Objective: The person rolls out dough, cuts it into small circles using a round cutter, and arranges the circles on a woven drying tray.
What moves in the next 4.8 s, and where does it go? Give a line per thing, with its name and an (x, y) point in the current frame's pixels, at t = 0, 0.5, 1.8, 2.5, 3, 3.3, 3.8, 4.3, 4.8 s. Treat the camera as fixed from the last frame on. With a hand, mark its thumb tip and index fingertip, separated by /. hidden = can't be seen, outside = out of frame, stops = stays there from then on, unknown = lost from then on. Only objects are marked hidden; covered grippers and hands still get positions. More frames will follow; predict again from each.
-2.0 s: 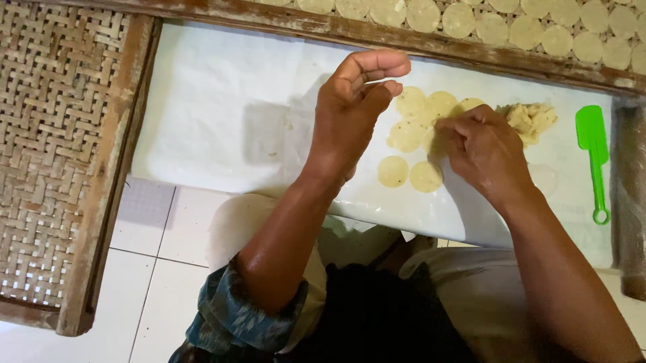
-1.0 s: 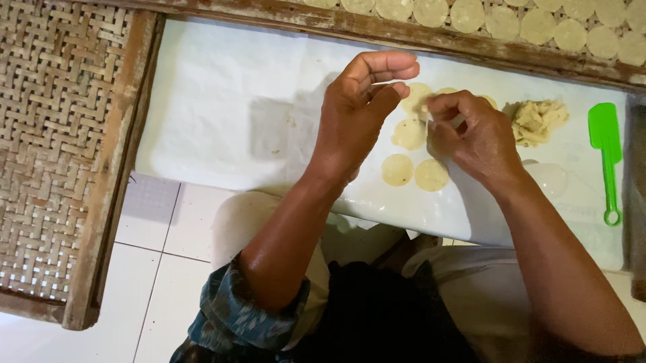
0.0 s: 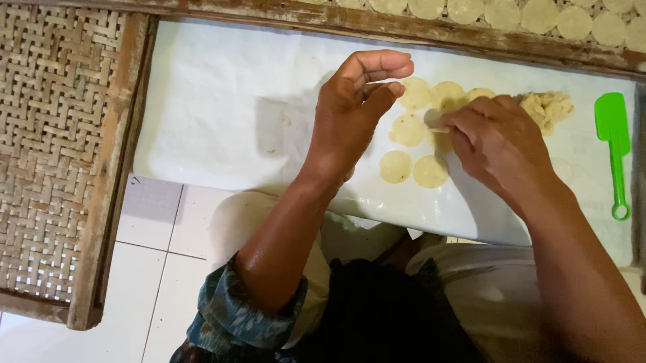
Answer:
dough circle: (447, 96) (447, 96) (447, 96) (458, 95) (465, 90) (446, 107) (428, 105) (416, 106) (435, 117)
small dough scrap: (439, 129) (501, 127) hidden hidden hidden hidden hidden hidden hidden
left hand: (396, 93)/(401, 65) (364, 127)/(383, 115) (378, 133)/(372, 131) (385, 132)/(382, 131) (406, 112)/(402, 78) (413, 104)/(412, 77) (411, 114)/(412, 76) (398, 115)/(401, 79) (286, 52)/(265, 17)
right hand: (456, 131)/(444, 120) (530, 131)/(516, 116) (455, 110)/(453, 99) (462, 94)/(454, 71) (496, 80)/(475, 63) (480, 98)/(457, 85) (461, 95)/(441, 74) (436, 108)/(423, 80) (457, 119)/(444, 96)

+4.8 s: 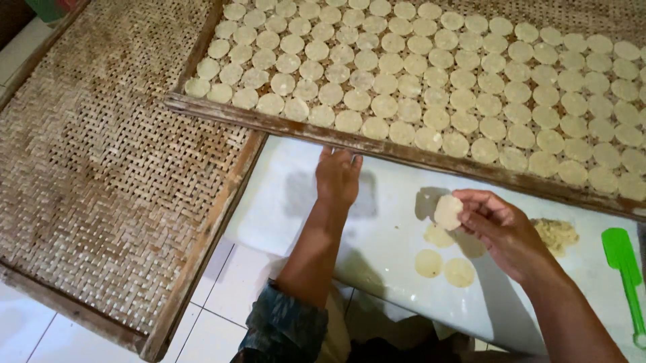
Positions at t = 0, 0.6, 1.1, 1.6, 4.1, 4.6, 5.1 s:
woven drying tray with dough circles: (434, 86) (409, 43) (426, 37) (446, 133) stops
dough circle: (448, 212) (445, 205) (444, 209) (453, 196) hidden hidden hidden
dough circle: (428, 263) (428, 263) (428, 263) (428, 263) (428, 263) (428, 263) (441, 247)
left hand: (346, 156)/(336, 134) (335, 141)/(340, 137) (344, 153)/(348, 149) (344, 163)/(341, 152) unknown
right hand: (464, 215)/(455, 198) (461, 211)/(451, 193) (459, 216)/(449, 201) (474, 200)/(462, 187) unknown

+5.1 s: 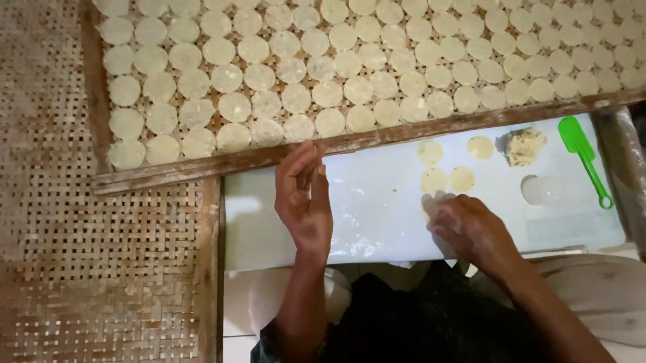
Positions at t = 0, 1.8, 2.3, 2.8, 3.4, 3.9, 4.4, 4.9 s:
dough circle: (431, 210) outside outside outside stops
dough circle: (446, 186) (446, 186) (446, 186) (446, 186) (446, 186) (465, 200) (465, 192) (443, 94)
right hand: (431, 229)/(435, 207) outside outside outside (509, 178)/(501, 167) (463, 225)/(474, 215) (475, 210)/(472, 195) (478, 86)/(468, 80)

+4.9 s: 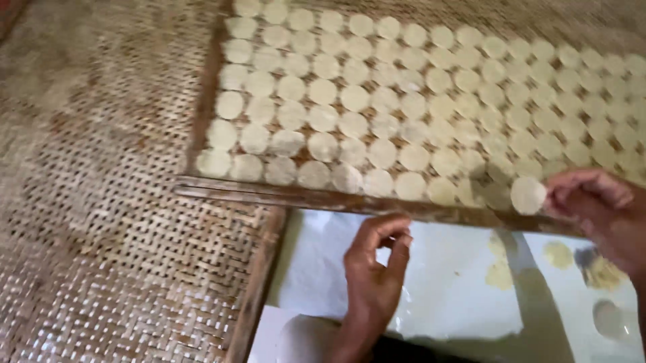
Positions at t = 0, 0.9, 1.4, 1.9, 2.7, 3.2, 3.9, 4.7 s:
dough circle: (528, 196) outside outside outside stops
dough circle: (529, 280) (529, 280) (529, 280) (529, 280) (529, 280) (518, 266) (546, 206) outside
right hand: (564, 194)/(554, 186) outside outside outside (552, 284)/(554, 254) (509, 281)/(513, 253) (578, 207)/(566, 182) outside

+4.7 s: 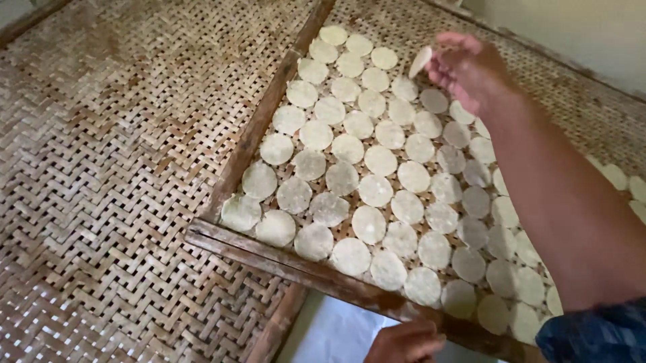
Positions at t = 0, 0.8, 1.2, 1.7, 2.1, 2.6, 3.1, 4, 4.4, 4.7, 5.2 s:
dough circle: (420, 61) (408, 57) (420, 62) (420, 62) (420, 62) (420, 62) (420, 62) (420, 62) (420, 62) (420, 62) hidden
dough circle: outside outside outside outside outside outside (545, 150) (442, 64) (451, 72) (451, 72) hidden
left hand: (433, 355)/(438, 343) (433, 353)/(442, 336) outside/(448, 354) outside outside outside outside outside/(445, 350) outside/(445, 349) outside/(456, 362) outside
right hand: (439, 56)/(436, 39) (429, 54)/(423, 39) (496, 113)/(486, 91) outside outside outside (578, 151)/(564, 128) (463, 58)/(462, 47) (485, 73)/(474, 67) (561, 163)/(550, 141) outside

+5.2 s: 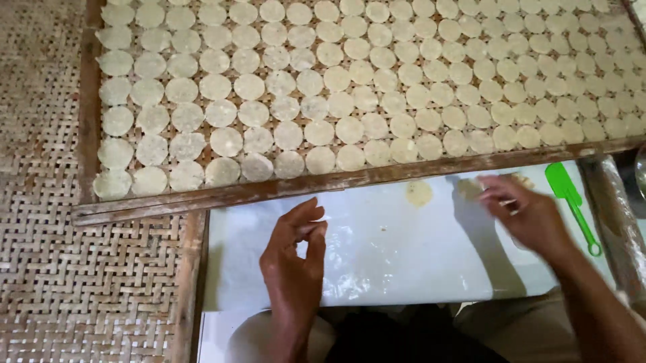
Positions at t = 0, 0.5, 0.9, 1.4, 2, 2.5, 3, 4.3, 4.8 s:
dough circle: (419, 193) (419, 193) (419, 193) (419, 193) (419, 193) (417, 199) (422, 206) outside outside
left hand: (323, 232)/(315, 206) (348, 236)/(336, 210) (347, 236)/(335, 209) (344, 235)/(339, 210) stops
right hand: (487, 207)/(484, 180) (418, 215)/(412, 188) (428, 208)/(417, 177) (444, 205)/(439, 170) (446, 209)/(433, 200) (421, 210)/(417, 199) (442, 197)/(427, 192) outside outside

